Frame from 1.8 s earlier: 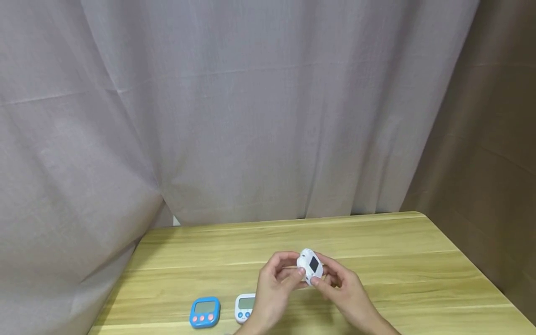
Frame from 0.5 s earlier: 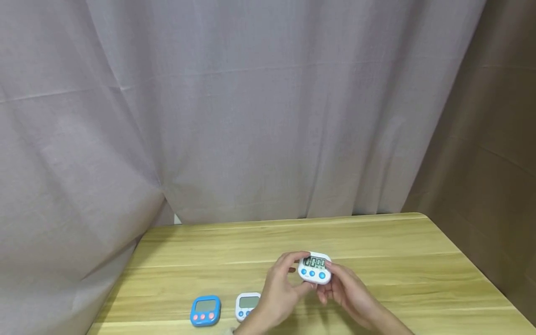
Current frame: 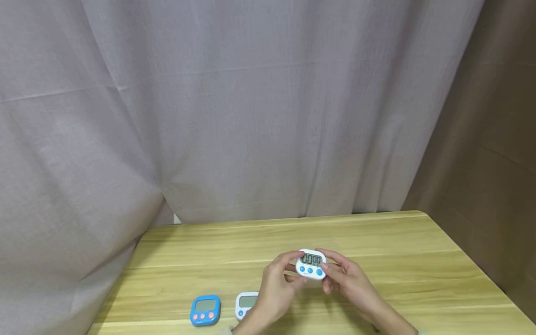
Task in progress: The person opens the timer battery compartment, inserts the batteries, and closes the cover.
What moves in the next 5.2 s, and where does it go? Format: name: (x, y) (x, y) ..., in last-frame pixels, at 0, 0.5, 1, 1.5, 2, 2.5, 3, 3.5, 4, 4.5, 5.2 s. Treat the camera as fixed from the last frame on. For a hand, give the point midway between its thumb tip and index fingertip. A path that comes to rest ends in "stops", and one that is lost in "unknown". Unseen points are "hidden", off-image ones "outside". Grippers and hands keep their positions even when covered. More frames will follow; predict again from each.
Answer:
white digital timer with blue buttons: (311, 264) (309, 269) (312, 272) (313, 280) (312, 285) stops
white digital timer with blue buttons: (246, 305) (246, 305) (246, 305) (246, 305) (246, 305) (246, 305) (246, 305) (246, 305) (260, 303) (262, 301) (285, 278)
left hand: (315, 265) (313, 268) (315, 269) (317, 278) (319, 284) (320, 287) (308, 288) (285, 296) (274, 305) (274, 299) (297, 274)
right hand: (326, 258) (324, 268) (324, 272) (325, 279) (325, 284) (327, 283) (324, 280) (322, 279) (312, 286) (308, 285) (306, 273)

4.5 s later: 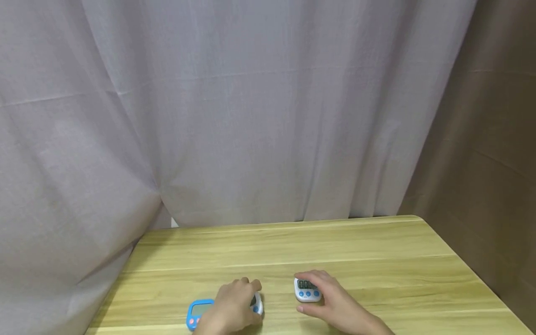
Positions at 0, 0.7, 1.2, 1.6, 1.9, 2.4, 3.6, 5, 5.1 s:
white digital timer with blue buttons: (256, 304) (277, 281) (285, 276) (291, 273) (292, 272) stops
left hand: (271, 303) (293, 278) (296, 273) (300, 272) (301, 273) (302, 272) (301, 269) stops
right hand: (304, 289) (303, 277) (305, 274) (306, 272) (308, 271) stops

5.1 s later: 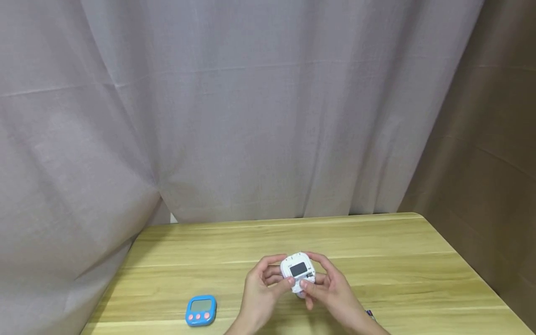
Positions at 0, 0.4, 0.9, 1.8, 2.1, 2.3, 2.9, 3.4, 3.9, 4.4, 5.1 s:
white digital timer with blue buttons: (297, 268) (294, 266) (289, 262) stops
white battery cover: (303, 284) (304, 281) (306, 278) (308, 280) (310, 287) (306, 292) (307, 304) (308, 311) (306, 323) (307, 325) (309, 326)
left hand: (298, 266) (296, 266) (292, 262) stops
right hand: (311, 266) (312, 268) (314, 270) (317, 276) (317, 283) (317, 288) (316, 300) (317, 307) (316, 317) (316, 320) (320, 323)

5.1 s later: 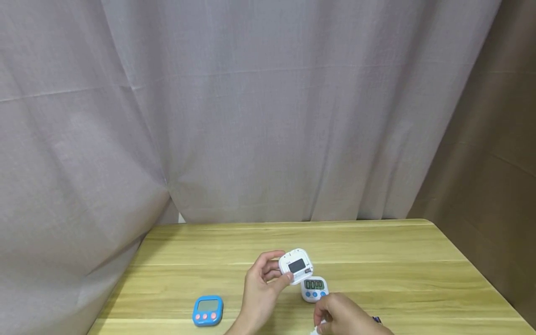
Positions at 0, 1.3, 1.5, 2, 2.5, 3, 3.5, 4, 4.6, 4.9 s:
small dark AAA battery: hidden hidden hidden (377, 326) (373, 321) (371, 300) (369, 297) (366, 294) (360, 287) (358, 281)
right hand: (326, 328) (339, 317) (353, 308) (375, 314) (378, 315) (372, 304) (371, 300) (372, 298) (366, 288) (362, 281)

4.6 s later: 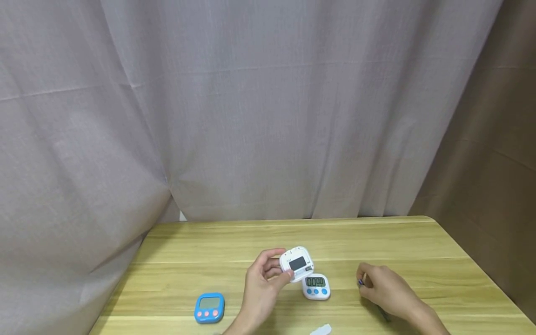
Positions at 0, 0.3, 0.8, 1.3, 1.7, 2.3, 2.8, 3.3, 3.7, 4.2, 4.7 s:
white digital timer with blue buttons: (296, 263) (297, 263) (298, 264) (300, 267) (300, 268) (303, 272) (305, 273) (309, 277) stops
small dark AAA battery: (361, 284) (359, 278) (351, 271) (344, 275) (338, 277) (333, 279) (329, 280) (324, 285) (318, 290) hidden hidden
left hand: (297, 261) (298, 261) (299, 262) (301, 264) (301, 264) (304, 267) (306, 269) (311, 272) (313, 275) stops
right hand: (367, 285) (363, 278) (353, 268) (348, 270) (345, 272) (343, 275) (340, 278) (332, 286) (328, 293) (321, 301) (318, 300)

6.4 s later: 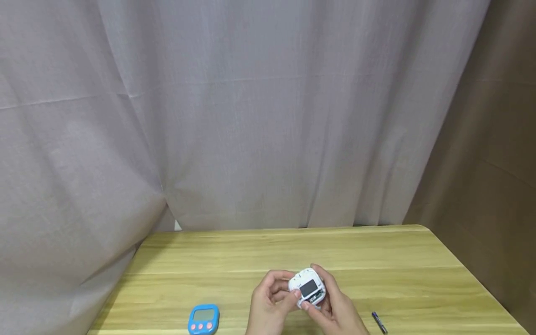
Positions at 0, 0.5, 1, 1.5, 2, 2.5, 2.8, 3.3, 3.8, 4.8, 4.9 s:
right hand: (315, 283) (316, 282) (317, 282) (316, 282) (316, 288) (319, 316) (322, 325) outside outside stops

